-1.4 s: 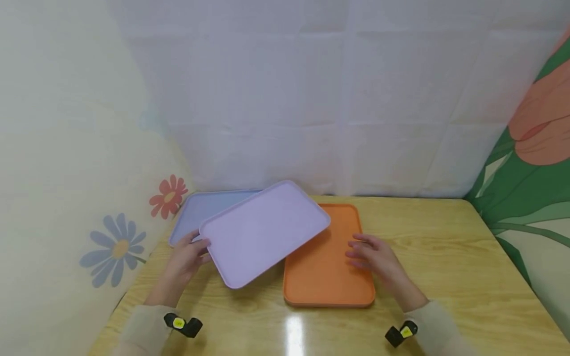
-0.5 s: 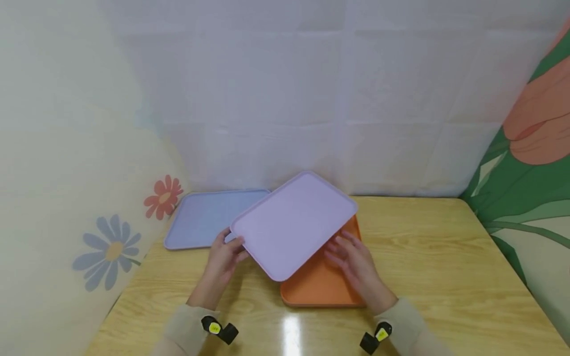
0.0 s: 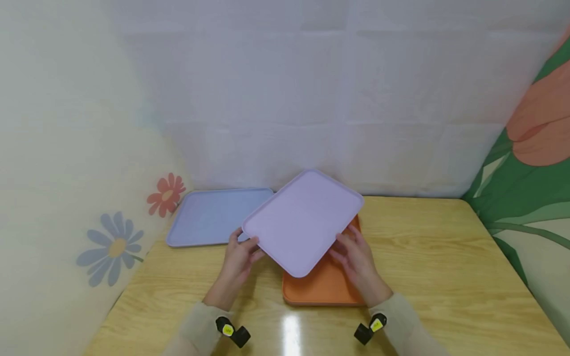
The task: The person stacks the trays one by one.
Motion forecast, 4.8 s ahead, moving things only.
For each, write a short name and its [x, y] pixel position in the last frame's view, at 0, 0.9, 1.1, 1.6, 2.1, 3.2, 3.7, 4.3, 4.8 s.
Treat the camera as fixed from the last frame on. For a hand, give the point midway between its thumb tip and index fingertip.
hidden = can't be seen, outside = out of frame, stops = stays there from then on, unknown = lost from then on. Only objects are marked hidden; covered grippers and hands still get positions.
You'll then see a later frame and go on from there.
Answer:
lilac plastic tray: [304, 221] [313, 223] [316, 226] [318, 236] [321, 241] [327, 248] stops
left hand: [235, 232] [241, 226] [244, 223] [256, 221] [262, 228] [271, 236] [271, 236] [267, 234] [229, 222]
right hand: [323, 228] [334, 226] [337, 225] [338, 224] [338, 226] [342, 236] stops

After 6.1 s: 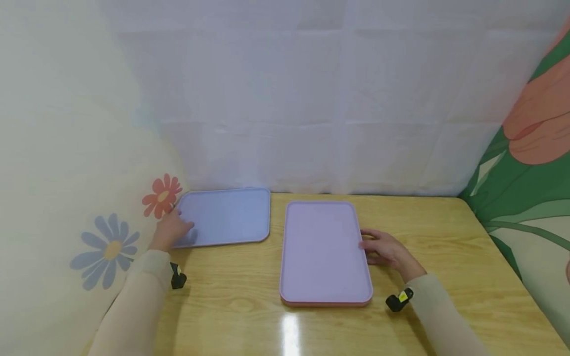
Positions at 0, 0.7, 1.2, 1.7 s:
left hand: [170, 218] [161, 225] unknown

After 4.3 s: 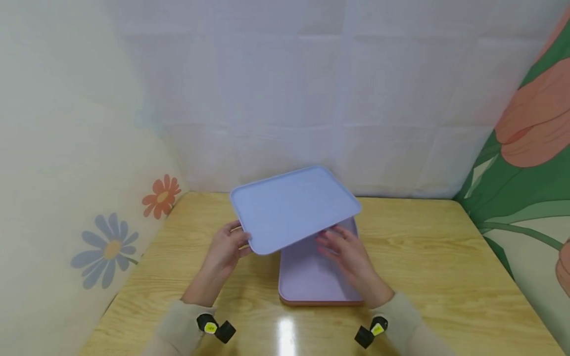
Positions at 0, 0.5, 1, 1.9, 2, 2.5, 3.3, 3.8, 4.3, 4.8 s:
light blue plastic tray: [294, 208] [304, 207] [310, 210] [315, 229] [316, 231] [320, 239] [322, 240] [323, 244] [323, 245] hidden
left hand: [230, 227] [249, 236] [261, 242] [245, 219] [249, 220] [261, 224] [264, 230] [265, 233] [266, 236] unknown
right hand: [310, 228] [319, 221] [327, 221] [339, 223] [340, 224] [340, 224] [338, 224] [338, 228] [339, 231] unknown

